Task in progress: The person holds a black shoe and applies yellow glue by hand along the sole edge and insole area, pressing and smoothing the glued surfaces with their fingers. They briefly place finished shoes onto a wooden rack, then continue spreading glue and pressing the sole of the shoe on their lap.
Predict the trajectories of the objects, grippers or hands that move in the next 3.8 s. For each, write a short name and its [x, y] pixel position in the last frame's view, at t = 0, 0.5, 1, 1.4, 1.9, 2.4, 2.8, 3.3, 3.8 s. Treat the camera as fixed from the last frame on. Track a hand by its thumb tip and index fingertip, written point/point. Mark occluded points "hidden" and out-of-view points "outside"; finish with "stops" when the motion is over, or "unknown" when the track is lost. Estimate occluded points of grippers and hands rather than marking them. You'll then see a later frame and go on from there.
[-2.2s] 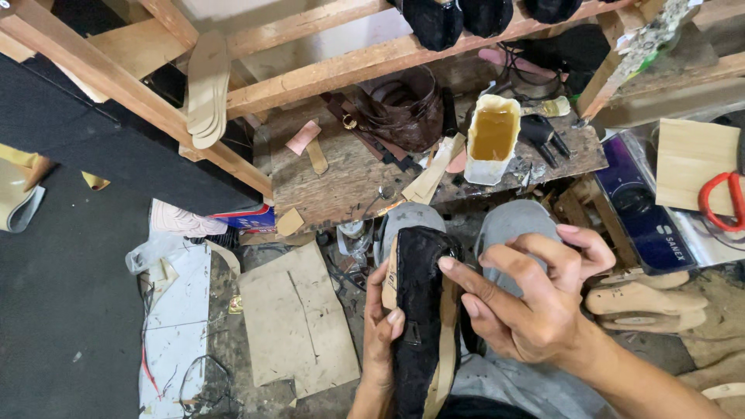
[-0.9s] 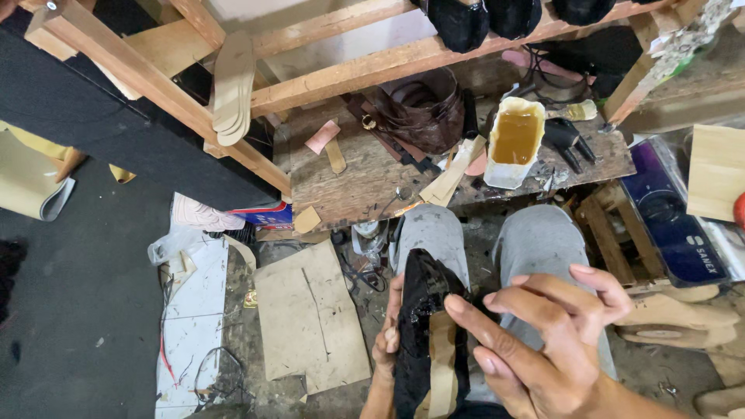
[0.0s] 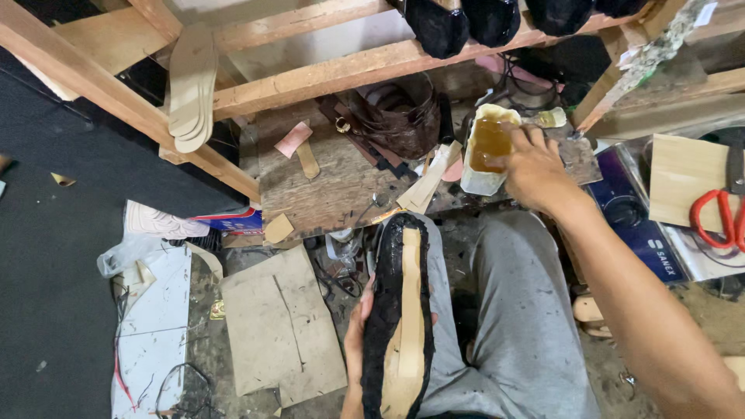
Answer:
black shoe with tan insole on a last: [398, 320] [418, 319] [442, 332] [439, 339] [441, 340] [433, 332] [412, 323] [420, 317] [439, 330]
left hand: [360, 295]/[391, 266] [384, 287]/[401, 254] [405, 315]/[410, 263] [406, 327]/[407, 270] [404, 319]/[414, 270] [393, 310]/[409, 270] [373, 300]/[423, 282] [378, 298]/[401, 260] [404, 314]/[412, 264]
right hand: [517, 175]/[490, 156] [519, 187]/[503, 180] [495, 344]/[466, 275] [486, 345]/[469, 290] [484, 347]/[467, 306] [468, 348]/[454, 314] [486, 173]/[489, 151] [499, 221]/[487, 212] [487, 347]/[466, 285]

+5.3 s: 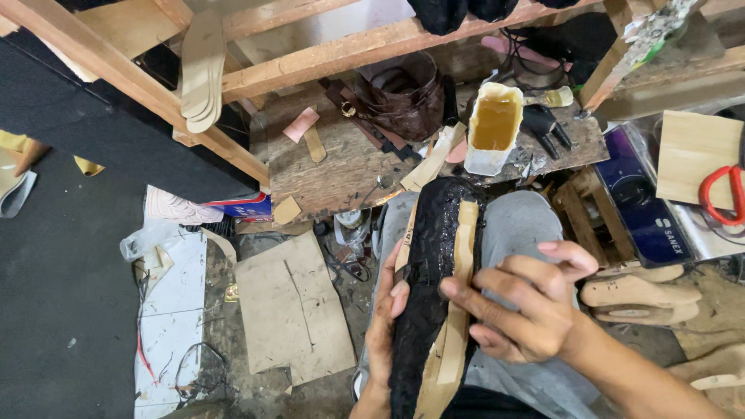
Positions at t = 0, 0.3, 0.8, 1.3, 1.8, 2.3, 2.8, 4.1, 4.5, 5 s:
black shoe with tan insole on a last: [435, 300] [434, 298] [432, 299] [428, 298] [429, 300] [434, 305] [433, 305] [416, 280] [421, 263] [428, 270]
left hand: [397, 288]/[409, 237] [397, 289]/[408, 236] [392, 288]/[404, 234] [388, 291]/[398, 236] [391, 288]/[404, 239] [396, 291]/[412, 241] [394, 288]/[413, 242] [379, 266]/[430, 249] [382, 262]/[396, 222] [396, 274]/[394, 227]
right hand: [476, 328]/[456, 288] [471, 343]/[452, 301] [466, 351]/[449, 314] [462, 348]/[443, 310] [462, 328]/[445, 290] [472, 308]/[455, 273] [469, 318]/[453, 286] [512, 154]/[488, 133] [493, 223]/[472, 206] [462, 321]/[439, 271]

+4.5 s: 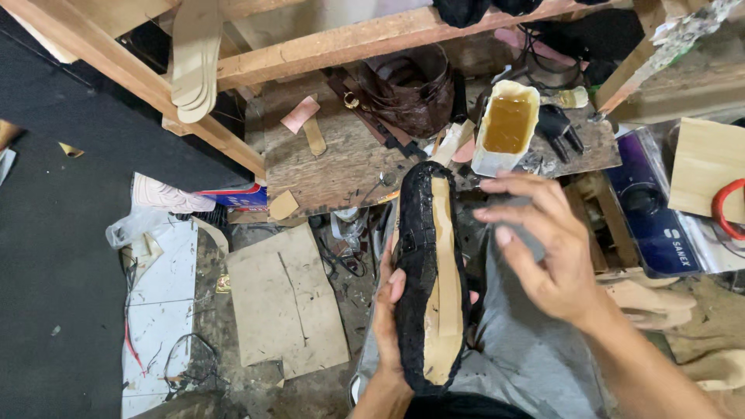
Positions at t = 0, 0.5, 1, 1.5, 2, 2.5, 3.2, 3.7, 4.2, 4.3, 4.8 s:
black shoe with tan insole on a last: [430, 277] [437, 285] [436, 293] stops
left hand: [390, 276]/[403, 231] [404, 290]/[401, 236] [398, 292]/[401, 243] [400, 287]/[402, 243] [403, 283]/[402, 243] [404, 281]/[405, 243] [399, 284]/[398, 243] [402, 286]/[398, 244] [402, 291]/[395, 244] stops
right hand: [510, 239]/[488, 219] [480, 353]/[454, 293] [476, 374]/[453, 312] [472, 378]/[447, 318] [470, 394]/[443, 341] [467, 387]/[445, 346] [466, 369]/[444, 333] [467, 355]/[447, 323] [470, 347]/[450, 314] [468, 353]/[447, 319] [472, 339]/[449, 310]

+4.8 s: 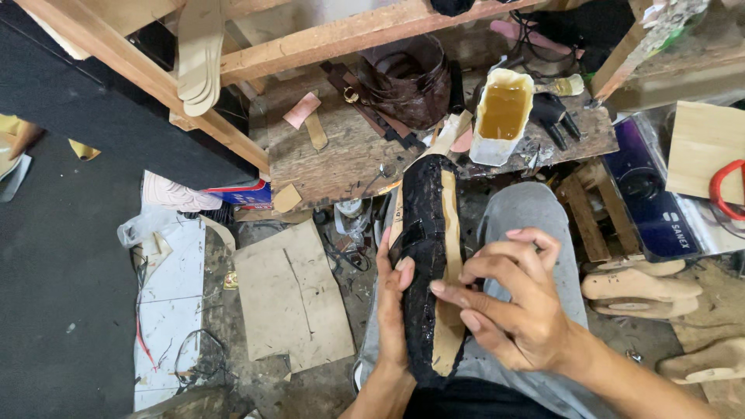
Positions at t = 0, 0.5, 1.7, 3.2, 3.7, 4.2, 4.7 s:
black shoe with tan insole on a last: [430, 270] [452, 273] [417, 239] [452, 284] [466, 342] [468, 358] [435, 307]
left hand: [402, 269]/[395, 226] [403, 260]/[438, 216] [461, 275]/[379, 231] [476, 321]/[429, 298] [497, 374]/[444, 361] [493, 392]/[440, 380] [459, 343]/[408, 323]
right hand: [464, 308]/[442, 280] [596, 216]/[543, 170] [486, 134]/[503, 127] [508, 397]/[464, 322] outside/[483, 396] outside [489, 402]/[449, 356]

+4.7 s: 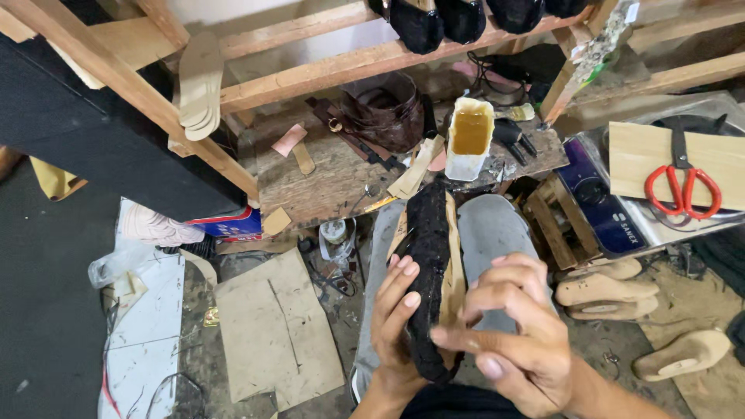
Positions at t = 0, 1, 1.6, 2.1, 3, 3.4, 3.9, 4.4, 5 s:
black shoe with tan insole on a last: [432, 283] [420, 247] [455, 236] [460, 241] [455, 247] [454, 250] [455, 251] [457, 254] [463, 263]
left hand: [455, 316]/[411, 295] [461, 277]/[397, 236] [476, 265]/[443, 233] [482, 272]/[449, 237] [480, 276]/[445, 241] [476, 275]/[443, 241] [479, 277]/[443, 242] [480, 281]/[443, 242] [488, 296]/[442, 245]
right hand: [488, 342]/[449, 316] [490, 194]/[471, 186] [519, 290]/[474, 250] [527, 280]/[482, 253] [502, 291]/[475, 261] [502, 293]/[469, 265] [496, 294]/[472, 261] [504, 297]/[471, 264] [478, 318]/[468, 288]

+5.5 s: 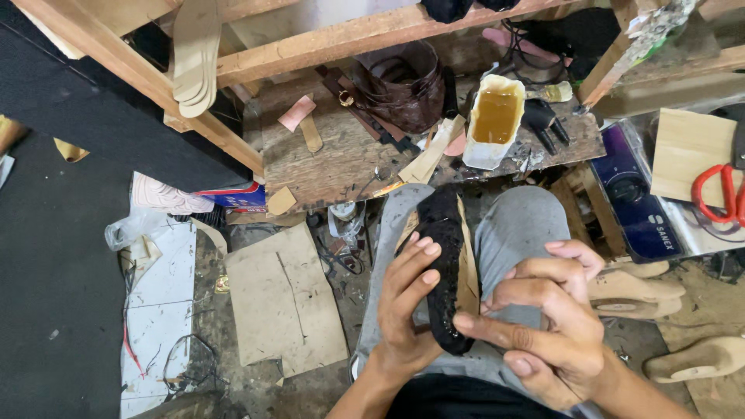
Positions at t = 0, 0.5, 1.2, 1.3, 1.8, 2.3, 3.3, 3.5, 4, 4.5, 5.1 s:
black shoe with tan insole on a last: [447, 270] [443, 276] [409, 264] [406, 263] [412, 255] [438, 256] [463, 287] [462, 289] [462, 294] [462, 301] [461, 304]
left hand: [478, 309]/[433, 273] [475, 316]/[435, 289] [447, 295]/[381, 253] [443, 296]/[376, 253] [450, 290]/[385, 251] [467, 289]/[426, 261] [495, 330]/[440, 255] [494, 331]/[439, 255] [493, 337]/[438, 252] [494, 343]/[443, 254] [491, 347]/[443, 257]
right hand: [505, 352]/[467, 313] [504, 341]/[468, 304] [523, 142]/[501, 117] [519, 145]/[495, 121] [517, 178]/[489, 170] [536, 303]/[460, 285] [523, 330]/[465, 287] [509, 330]/[463, 285] [509, 339]/[463, 287] [508, 329]/[462, 281] [503, 335]/[459, 279]

